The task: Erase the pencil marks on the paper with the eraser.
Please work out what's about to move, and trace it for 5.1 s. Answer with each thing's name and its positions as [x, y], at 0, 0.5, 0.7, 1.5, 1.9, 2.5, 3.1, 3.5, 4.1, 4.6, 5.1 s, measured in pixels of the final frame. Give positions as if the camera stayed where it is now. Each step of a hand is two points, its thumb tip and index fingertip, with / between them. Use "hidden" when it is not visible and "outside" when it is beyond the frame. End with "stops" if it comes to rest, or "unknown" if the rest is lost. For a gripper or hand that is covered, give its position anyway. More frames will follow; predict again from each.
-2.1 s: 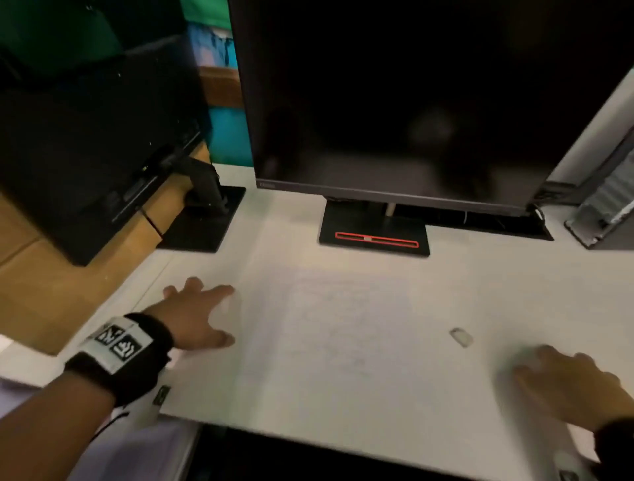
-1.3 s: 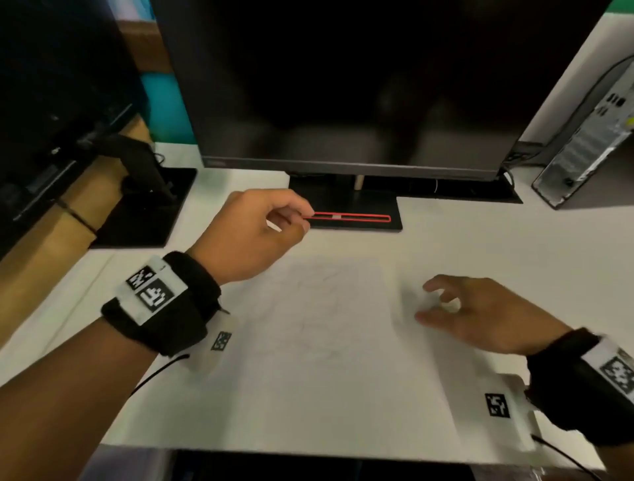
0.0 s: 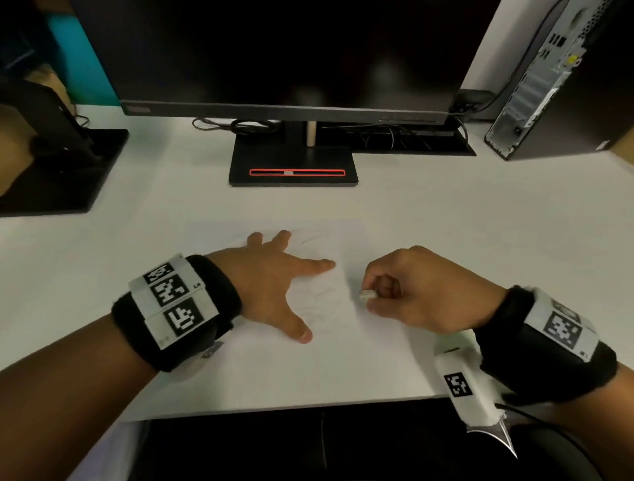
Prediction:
small white eraser: [368, 296] [365, 298] [371, 288] [358, 308] [361, 293] [348, 300] [354, 317] [361, 298] [352, 282] [349, 284] [344, 288]
left hand: [311, 340]/[332, 259] [305, 356]/[336, 266] [308, 359]/[345, 271] [306, 366]/[343, 272] [306, 367]/[344, 273] [306, 366]/[342, 277] [306, 368]/[345, 274] [305, 368]/[343, 274] [305, 365]/[319, 253] stops
right hand: [365, 299]/[368, 303] [361, 302]/[376, 306] [368, 293]/[387, 294] [353, 310]/[372, 311] [354, 296]/[372, 298] [342, 306]/[360, 305] [349, 321]/[369, 320] [355, 302]/[374, 302] [346, 287]/[364, 287] [343, 287]/[361, 288] [339, 291]/[358, 289]

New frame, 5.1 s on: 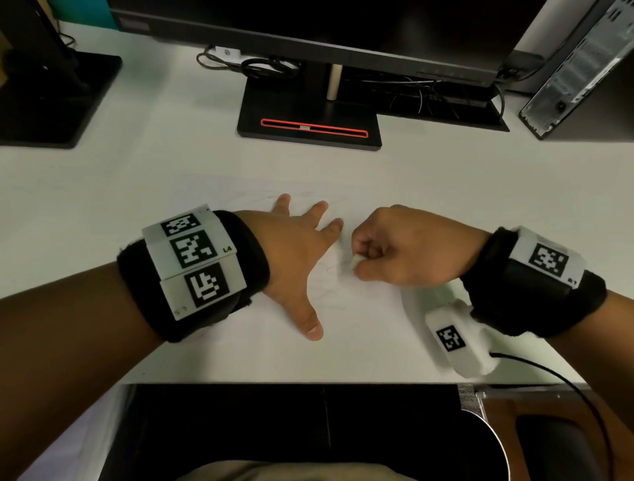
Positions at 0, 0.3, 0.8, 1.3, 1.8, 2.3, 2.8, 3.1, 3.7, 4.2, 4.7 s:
small white eraser: [358, 261] [360, 255] [359, 245] [358, 232] [360, 240] [349, 233] [359, 210] [357, 207] [350, 200] [348, 192] [339, 192]
right hand: [356, 263]/[377, 263] [358, 256]/[377, 257] [357, 249]/[376, 251] [354, 238]/[373, 242] [355, 243]/[375, 246] [348, 235]/[370, 236] [355, 214]/[376, 219] [353, 210]/[375, 214] [347, 204]/[369, 210] [347, 194]/[366, 203] [337, 194]/[358, 201]

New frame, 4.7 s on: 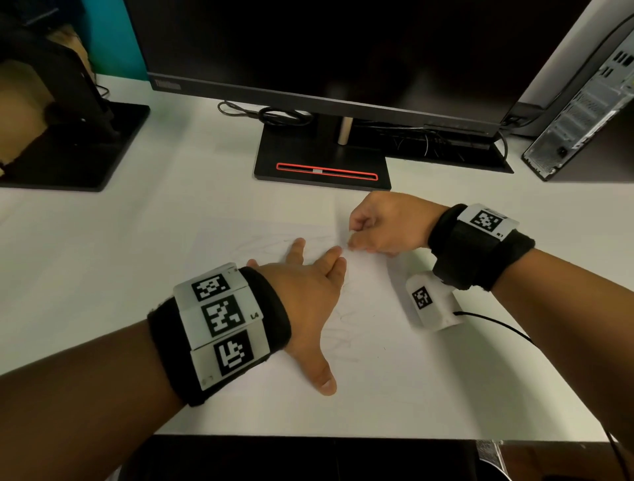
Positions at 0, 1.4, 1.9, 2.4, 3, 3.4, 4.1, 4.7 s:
small white eraser: [352, 235] [340, 251] [346, 259] [354, 250] [358, 267] [354, 295] [364, 301] [369, 325]
left hand: [325, 397]/[336, 264] [308, 357]/[316, 244] [310, 358]/[324, 246] [312, 368]/[324, 248] stops
right hand: [350, 237]/[370, 244] [339, 251]/[357, 255] [344, 260]/[359, 265] [351, 253]/[367, 257] [356, 271]/[374, 273] [353, 296]/[372, 297] [361, 304]/[382, 305] [365, 327]/[390, 330]

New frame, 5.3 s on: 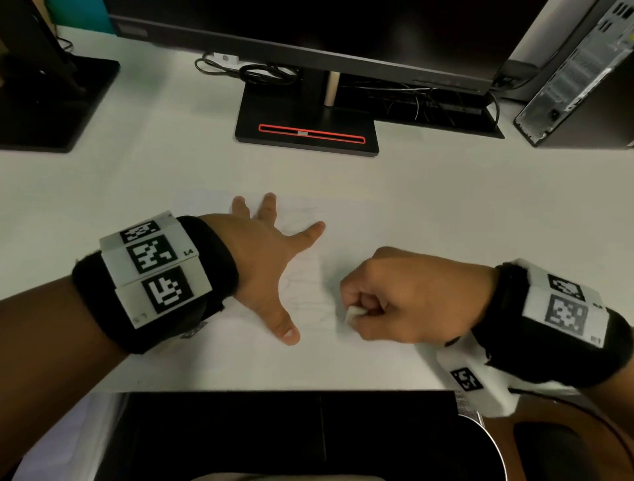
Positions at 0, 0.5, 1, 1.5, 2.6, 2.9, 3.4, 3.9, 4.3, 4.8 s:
small white eraser: [355, 313] [344, 327] [345, 292] [335, 316] [337, 261] [339, 252] [324, 270] [337, 232] [325, 233] [322, 227]
left hand: [295, 344]/[320, 219] [295, 344]/[318, 219] [295, 344]/[319, 218] [293, 342]/[319, 219] [295, 342]/[319, 219] [296, 343]/[319, 220] [293, 343]/[319, 222] [293, 345]/[311, 215] [293, 343]/[300, 213] [293, 345]/[300, 215]
right hand: [351, 313]/[376, 311] [340, 328]/[365, 325] [342, 293]/[367, 293] [332, 317]/[356, 314] [335, 264]/[359, 265] [335, 255]/[357, 256] [324, 273]/[348, 272] [332, 237]/[363, 239] [320, 239]/[351, 241] [319, 232]/[350, 236]

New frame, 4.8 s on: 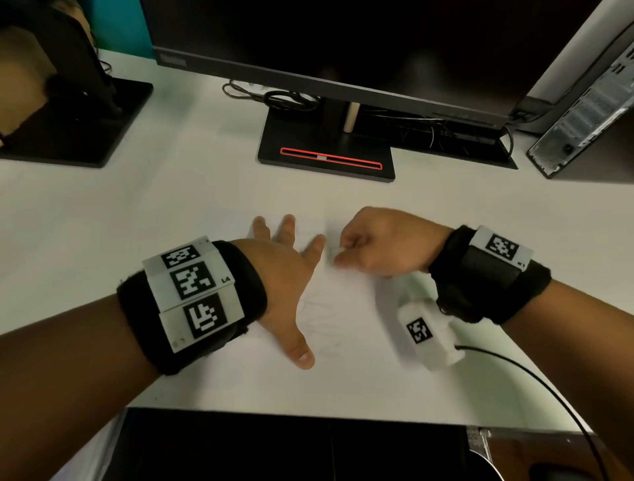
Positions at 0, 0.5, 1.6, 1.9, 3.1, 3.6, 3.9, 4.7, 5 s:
small white eraser: [339, 251] [343, 239] [344, 227] [338, 220] [334, 230] [374, 268] [421, 272] [372, 287] [459, 229]
left hand: [307, 368]/[317, 237] [306, 367]/[306, 233] [303, 368]/[307, 235] [304, 368]/[307, 235] [304, 369]/[303, 233] [303, 358]/[305, 230] [288, 361]/[306, 229] [289, 366]/[304, 233] [288, 372]/[296, 231]
right hand: [336, 256]/[366, 261] [336, 245]/[364, 253] [339, 228]/[371, 239] [331, 222]/[363, 235] [325, 234]/[358, 246] [367, 275]/[379, 292] [418, 272]/[417, 281] [371, 285]/[369, 297] [453, 224]/[447, 233]

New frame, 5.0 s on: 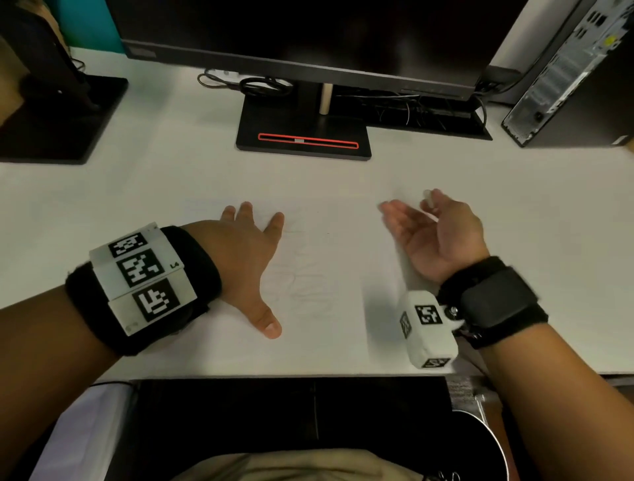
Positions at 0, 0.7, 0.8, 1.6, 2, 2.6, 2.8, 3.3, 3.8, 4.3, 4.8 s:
small white eraser: [429, 198] [294, 214] [322, 191] [341, 261] [341, 286] [336, 284] [327, 297] [331, 273] [340, 277] [316, 298] [311, 284]
left hand: [274, 338]/[277, 212] [279, 335]/[255, 214] [280, 334]/[253, 215] [286, 328]/[311, 224] [287, 333]/[315, 227] stops
right hand: [424, 194]/[418, 202] [298, 206]/[289, 227] [324, 186]/[313, 203] [334, 269]/[353, 285] [335, 284]/[361, 297] [328, 285]/[353, 298] [321, 297]/[347, 309] [322, 277]/[348, 288] [332, 278]/[357, 292] [309, 295]/[336, 307] [303, 286]/[331, 299]

